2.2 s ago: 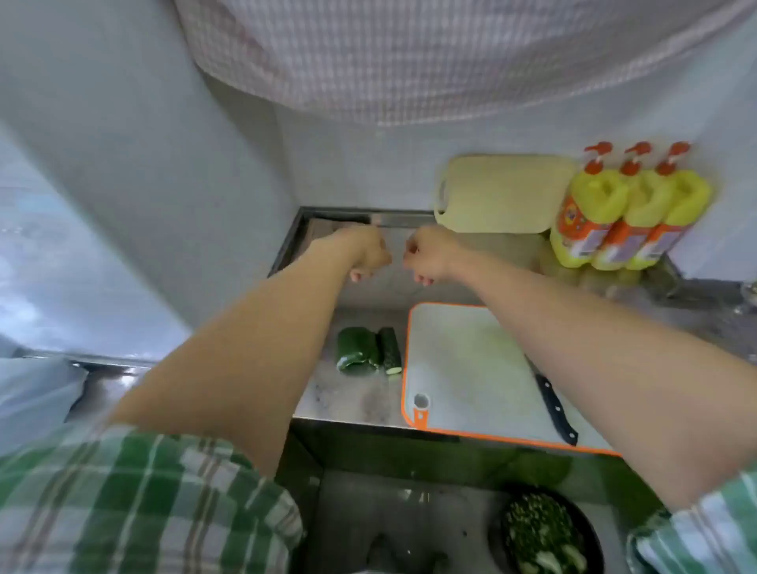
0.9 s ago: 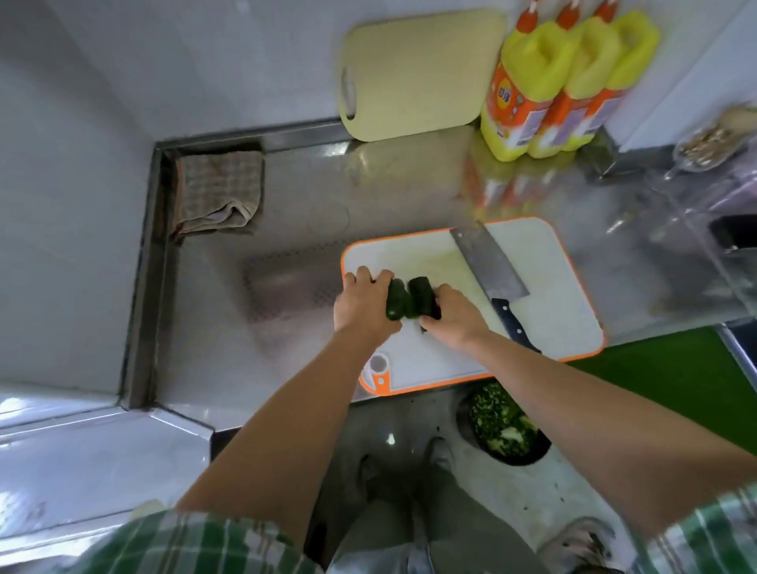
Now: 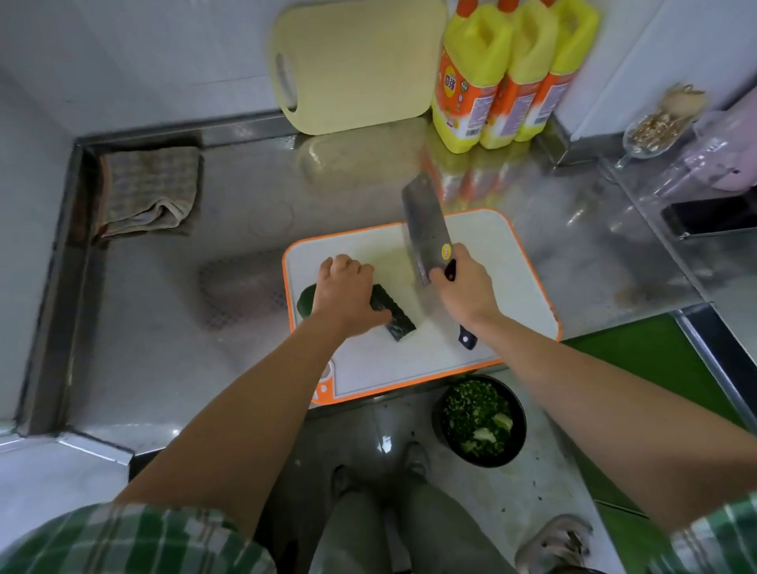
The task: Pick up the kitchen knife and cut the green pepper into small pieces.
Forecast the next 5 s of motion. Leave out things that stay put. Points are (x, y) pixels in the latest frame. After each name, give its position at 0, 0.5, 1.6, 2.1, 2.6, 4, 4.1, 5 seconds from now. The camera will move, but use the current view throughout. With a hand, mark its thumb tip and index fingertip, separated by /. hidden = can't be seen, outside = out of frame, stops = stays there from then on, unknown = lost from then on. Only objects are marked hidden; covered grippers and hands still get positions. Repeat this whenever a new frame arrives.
green bell pepper: (307, 301) (307, 301) (307, 301) (307, 301) (307, 301) (370, 278) (381, 279) (370, 285)
cucumber piece: (392, 312) (397, 310) (389, 334) (388, 338) (357, 290) (315, 321) stops
black-handled kitchen cleaver: (432, 239) (397, 239) (405, 266) (427, 266) (425, 261) (420, 244) (426, 244) (396, 268)
left hand: (391, 306)/(369, 271) (400, 312)/(378, 285) (404, 333)/(365, 305) (400, 345)/(393, 286) (378, 291)/(360, 255) (344, 290)/(356, 299) (359, 296)/(374, 296) (348, 286)/(354, 309)
right hand: (436, 268)/(445, 265) (410, 268)/(409, 269) (425, 312)/(421, 322) (442, 307)/(436, 320) (432, 297)/(429, 310) (415, 303)/(418, 295) (422, 304)/(426, 301) (423, 323)/(418, 325)

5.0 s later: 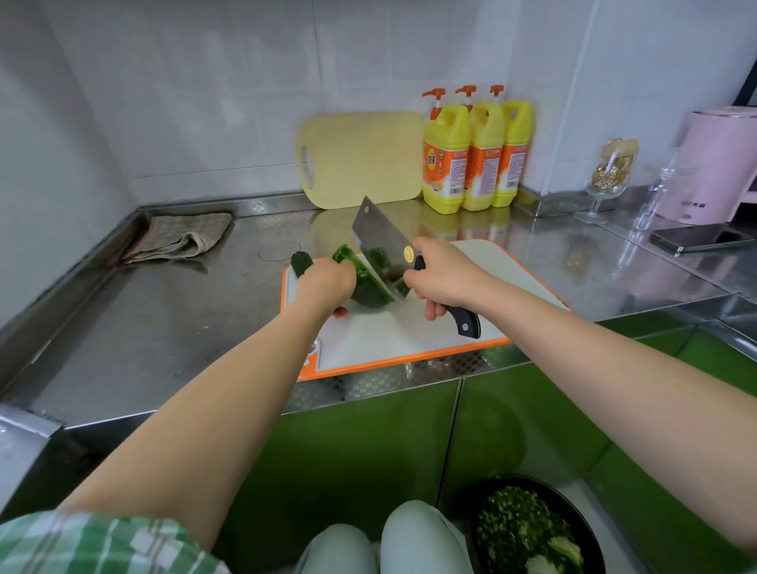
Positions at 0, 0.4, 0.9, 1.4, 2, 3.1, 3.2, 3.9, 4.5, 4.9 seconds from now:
green bell pepper: (364, 278) (367, 283) (364, 284) (361, 281) (356, 283) (444, 260) (443, 267) (409, 297) (388, 293) (389, 292)
black-handled kitchen cleaver: (388, 249) (389, 261) (385, 264) (367, 262) (369, 261) (487, 245) (491, 245) (431, 246) (404, 261) (403, 270)
left hand: (341, 260)/(346, 282) (340, 267)/(342, 279) (338, 270)/(339, 278) (336, 277)/(345, 290) (333, 281)/(338, 281) (392, 278)/(401, 256) (395, 292)/(406, 275) (393, 282)/(381, 292) (383, 275)/(374, 295) (375, 271)/(373, 296)
right hand: (414, 274)/(408, 273) (417, 282)/(410, 283) (414, 281)/(415, 285) (399, 304)/(397, 313) (396, 297)/(394, 299) (468, 274)/(471, 271) (468, 279)/(472, 276) (420, 273)/(436, 273) (434, 279)/(426, 289) (434, 290)/(430, 298)

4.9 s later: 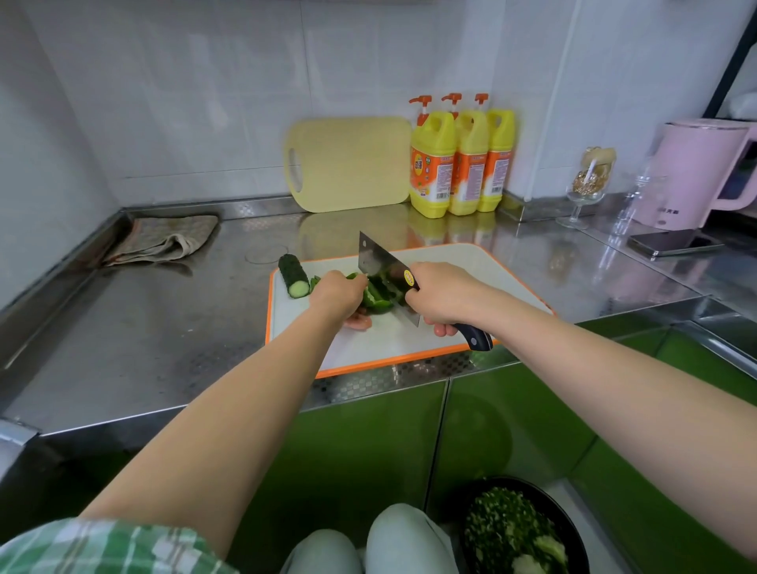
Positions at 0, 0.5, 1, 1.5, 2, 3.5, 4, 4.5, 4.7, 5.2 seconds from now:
green bell pepper: (376, 295) (374, 296) (352, 289) (402, 290) (403, 286) (394, 294) stops
black-handled kitchen cleaver: (390, 272) (377, 268) (376, 275) (446, 260) (444, 264) (415, 249) (402, 268) (403, 261) (404, 267) (408, 270)
left hand: (362, 274)/(361, 298) (359, 288)/(360, 300) (341, 268)/(328, 280) (378, 270)/(368, 261) (394, 285)/(383, 293) (381, 295)/(379, 305) (383, 293)/(381, 303) (374, 299)/(380, 309) stops
right hand: (421, 292)/(417, 300) (409, 305)/(411, 313) (405, 295)/(398, 294) (458, 286)/(451, 292) (456, 287)/(447, 293) (441, 269)/(439, 274) (433, 298)/(432, 304) (428, 284)/(428, 290) stops

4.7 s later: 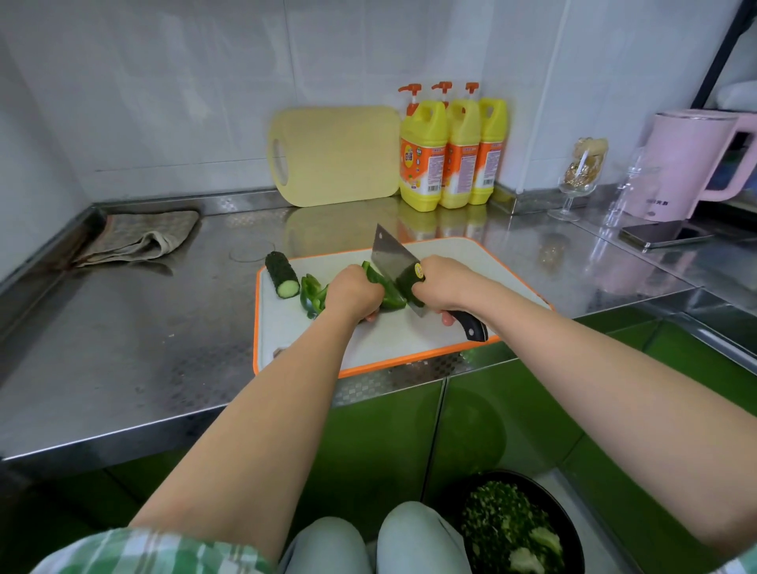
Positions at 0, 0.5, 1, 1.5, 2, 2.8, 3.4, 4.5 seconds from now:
left hand: (367, 297)/(374, 310) (369, 295)/(375, 312) (369, 299)/(373, 307) (371, 288)/(363, 283) (370, 293)/(368, 293) (371, 279)/(364, 292) (367, 304)/(369, 304) (365, 298)/(373, 308)

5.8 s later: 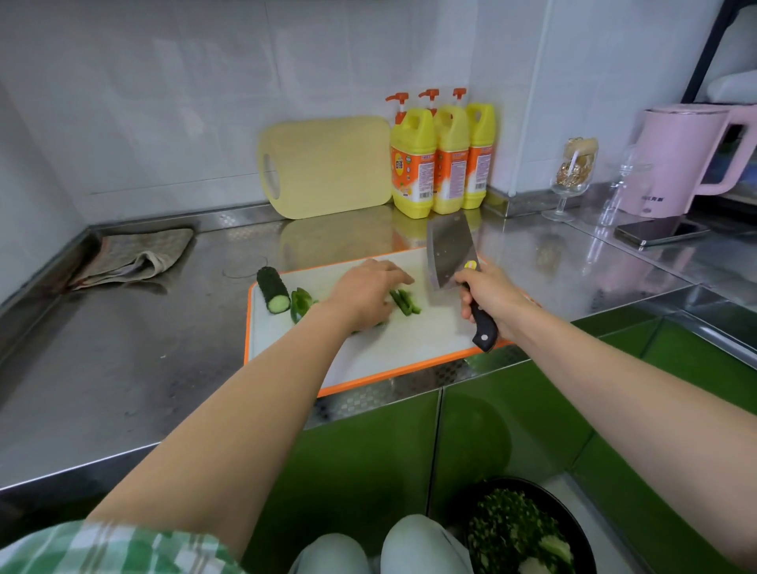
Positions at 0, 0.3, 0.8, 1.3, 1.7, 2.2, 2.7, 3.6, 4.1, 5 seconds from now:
black-handled kitchen cleaver: (452, 253) (443, 268) (422, 265) (418, 267) (410, 276) (408, 277) (406, 277) (404, 269) (404, 272) (395, 278)
left hand: (384, 300)/(408, 278) (404, 296)/(398, 286) (400, 298)/(396, 293) (399, 297)/(397, 293) (398, 298)/(398, 295) (392, 305)/(394, 300) (392, 304)/(394, 300) (389, 309)/(390, 302) (389, 309)/(389, 297) (384, 304)/(387, 300)
right hand: (458, 279)/(462, 280) (453, 287)/(459, 293) (452, 280)/(450, 286) (443, 285)/(444, 291) (438, 296)/(438, 301) (438, 299)/(439, 303) (435, 298)/(435, 303) (432, 287)/(432, 293) (425, 292)/(426, 300) (426, 302)/(426, 309)

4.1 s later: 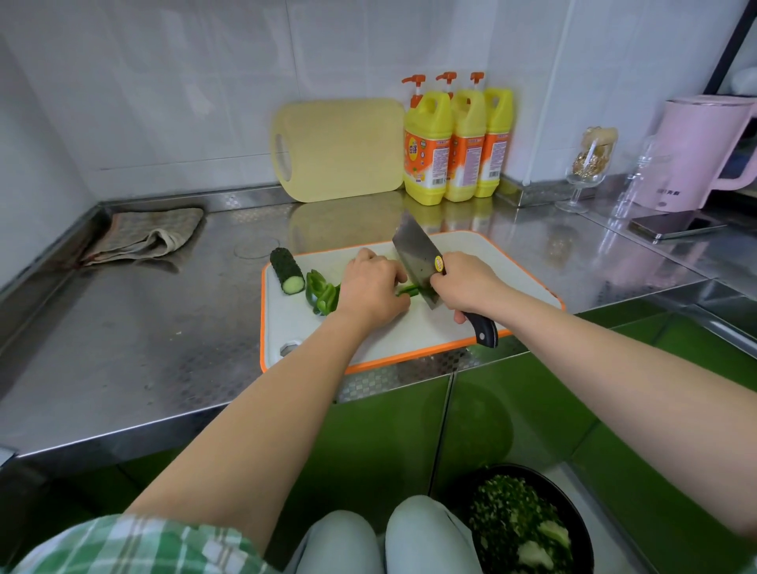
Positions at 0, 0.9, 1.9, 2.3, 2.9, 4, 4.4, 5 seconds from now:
green bell pepper: (408, 289) (409, 293) (399, 291) (399, 295) (400, 297) (387, 306) stops
black-handled kitchen cleaver: (421, 257) (413, 262) (409, 254) (402, 267) (405, 265) (432, 270) (427, 273) (447, 270)
left hand: (404, 293)/(403, 282) (399, 289)/(402, 285) (396, 293)/(393, 284) (387, 290)/(389, 298) (382, 293)/(384, 301) (374, 291)/(383, 289) (377, 279)/(377, 287) (390, 279)/(378, 288)
right hand: (441, 278)/(442, 285) (443, 287)/(443, 294) (431, 275)/(431, 284) (430, 291)/(429, 300) (437, 289)/(432, 294) (458, 285)/(455, 291) (453, 287)/(456, 291) (472, 284)/(473, 286)

